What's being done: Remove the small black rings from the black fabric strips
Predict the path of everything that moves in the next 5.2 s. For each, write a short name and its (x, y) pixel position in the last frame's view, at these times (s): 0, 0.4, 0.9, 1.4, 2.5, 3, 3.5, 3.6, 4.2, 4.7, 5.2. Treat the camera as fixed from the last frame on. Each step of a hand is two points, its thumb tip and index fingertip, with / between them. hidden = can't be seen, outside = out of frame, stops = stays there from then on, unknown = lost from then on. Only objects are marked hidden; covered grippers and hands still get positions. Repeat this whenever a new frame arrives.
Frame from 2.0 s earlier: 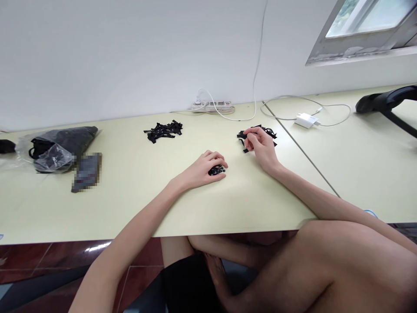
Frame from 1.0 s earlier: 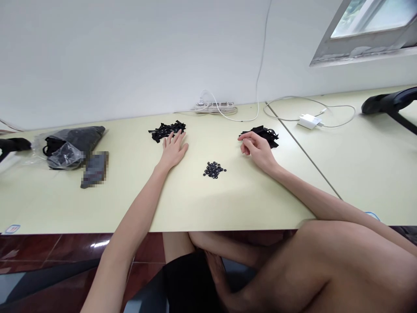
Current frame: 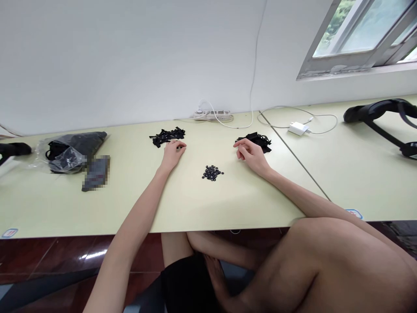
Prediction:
black fabric strip: (179, 147) (185, 143) (220, 158) (223, 160) (223, 160) (223, 159) (224, 164) (224, 164) (225, 164) (226, 164) (220, 156)
left hand: (185, 147)/(186, 148) (186, 139)/(185, 140) (221, 155)/(218, 153) (223, 155)/(223, 158) (227, 159)/(223, 165) (228, 161)/(223, 167) (228, 164)/(224, 170) (229, 165)/(225, 171) (231, 164)/(224, 171) (231, 163)/(224, 170) (223, 156)/(218, 162)
right hand: (238, 147)/(235, 148) (237, 145)/(235, 149) (224, 159)/(225, 158) (224, 158)/(228, 160) (227, 158)/(231, 158) (225, 162)/(228, 165) (228, 164)/(230, 168) (228, 164)/(230, 169) (229, 166)/(229, 169) (230, 167)/(231, 169) (227, 158)/(234, 166)

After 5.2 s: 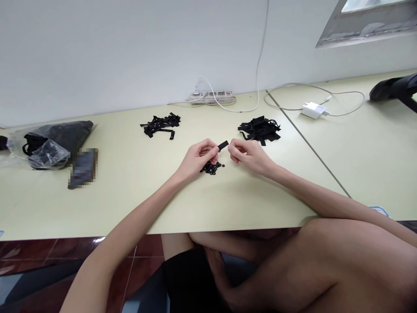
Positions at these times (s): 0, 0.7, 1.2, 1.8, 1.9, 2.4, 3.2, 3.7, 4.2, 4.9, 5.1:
black fabric strip: (220, 148) (218, 144) (219, 145) (219, 157) (220, 156) (233, 137) hidden hidden hidden hidden hidden
black fabric strip: (168, 132) (168, 132) (168, 132) (168, 132) (168, 132) (168, 132) (168, 132) (168, 132) (171, 134) (182, 134) (206, 136)
left hand: (224, 147)/(217, 155) (221, 145)/(216, 152) (221, 147)/(216, 153) (220, 157)/(217, 163) (221, 158)/(218, 162) (229, 181)/(231, 170) (217, 162)/(219, 165) (186, 137)/(190, 136) (171, 137)/(175, 136) (185, 135)/(182, 135) (206, 135)/(201, 138)
right hand: (228, 149)/(237, 159) (225, 157)/(219, 161) (228, 147)/(228, 148) (221, 156)/(224, 161) (221, 155)/(226, 160) (233, 133)/(237, 139) (262, 121)/(258, 111) (258, 122)/(249, 122) (249, 123)/(241, 125) (240, 134)/(233, 136) (232, 139)/(226, 142)

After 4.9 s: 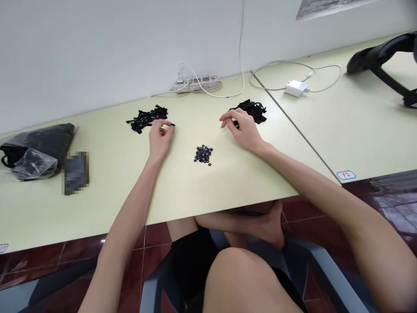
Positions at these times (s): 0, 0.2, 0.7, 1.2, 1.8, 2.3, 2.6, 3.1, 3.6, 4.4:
black fabric strip: (170, 125) (194, 125) (210, 138) (208, 136) (211, 134) (212, 136) (210, 136) (209, 138) (211, 140) (207, 132)
left hand: (173, 126)/(171, 126) (195, 124)/(190, 128) (216, 142)/(208, 141) (212, 137)/(202, 134) (213, 136)/(210, 139) (213, 138)/(210, 143) (212, 138)/(210, 143) (215, 140)/(211, 144) (216, 142)/(213, 147) (210, 134)/(205, 140)
right hand: (227, 119)/(221, 122) (220, 125)/(214, 128) (209, 140)/(207, 132) (212, 136)/(213, 141) (214, 130)/(215, 136) (211, 135)/(214, 135) (210, 137)/(214, 138) (210, 139)/(212, 141) (213, 140)/(214, 143) (210, 138)/(216, 145)

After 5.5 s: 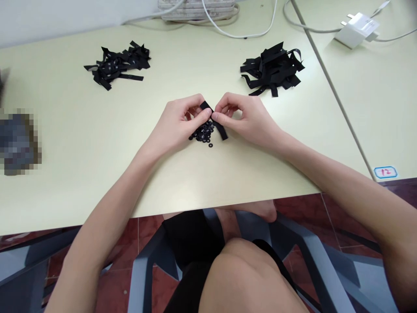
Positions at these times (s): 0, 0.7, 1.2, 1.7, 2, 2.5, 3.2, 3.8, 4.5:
black fabric strip: (214, 119) (211, 113) (290, 39) hidden hidden hidden hidden hidden hidden
black fabric strip: (130, 77) (130, 77) (130, 77) (141, 82) (155, 93) (206, 106) (217, 106) (213, 105) (215, 111)
left hand: (214, 112)/(203, 122) (215, 109)/(205, 120) (185, 76)/(181, 94) (159, 79)/(146, 90) (169, 88)/(158, 94) (215, 102)/(211, 101) (224, 112)/(215, 113) (222, 109)/(212, 113) (227, 113)/(216, 119)
right hand: (207, 117)/(217, 119) (208, 118)/(217, 118) (285, 47)/(295, 50) (271, 61)/(271, 60) (262, 52)/(263, 62) (211, 111)/(216, 110) (222, 102)/(227, 110) (216, 110)/(222, 112) (219, 108)/(217, 110)

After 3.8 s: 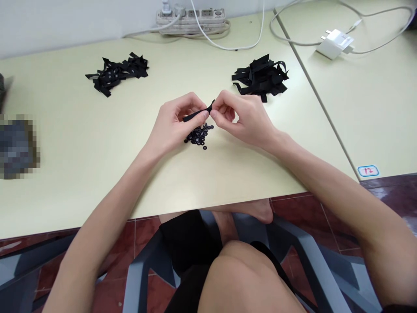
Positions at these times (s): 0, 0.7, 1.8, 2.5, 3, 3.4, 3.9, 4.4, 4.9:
black fabric strip: (204, 110) (206, 115) (207, 117) (212, 119) (213, 118) (194, 106) (201, 111) (204, 123) (202, 113)
left hand: (214, 114)/(205, 118) (219, 118)/(209, 123) (219, 120)/(207, 125) (224, 122)/(208, 128) (225, 119)/(209, 126) (207, 104)/(197, 112) (209, 110)/(200, 115) (205, 119)/(202, 127) (205, 114)/(203, 119)
right hand: (209, 115)/(215, 117) (212, 113)/(211, 115) (210, 118)/(213, 123) (209, 121)/(217, 127) (205, 115)/(220, 125) (203, 117)/(214, 123) (210, 108)/(211, 104) (203, 125)/(208, 122) (209, 118)/(209, 119)

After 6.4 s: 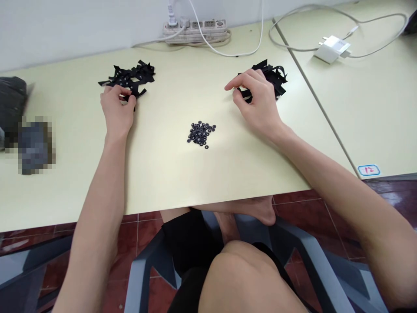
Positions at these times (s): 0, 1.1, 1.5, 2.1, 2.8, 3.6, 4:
black fabric strip: (127, 96) (213, 107) (206, 104) (216, 111) (211, 114) (214, 118) (215, 119)
left hand: (146, 90)/(134, 100) (211, 110)/(205, 111) (211, 100)/(202, 104) (218, 117)/(209, 119) (221, 115)/(209, 121) (225, 119)/(211, 123) (225, 119)/(211, 124)
right hand: (226, 92)/(227, 93) (221, 84)/(215, 108) (206, 112)/(215, 110) (213, 106)/(209, 107) (210, 114)/(212, 118) (209, 116)/(212, 122) (209, 117)/(214, 123)

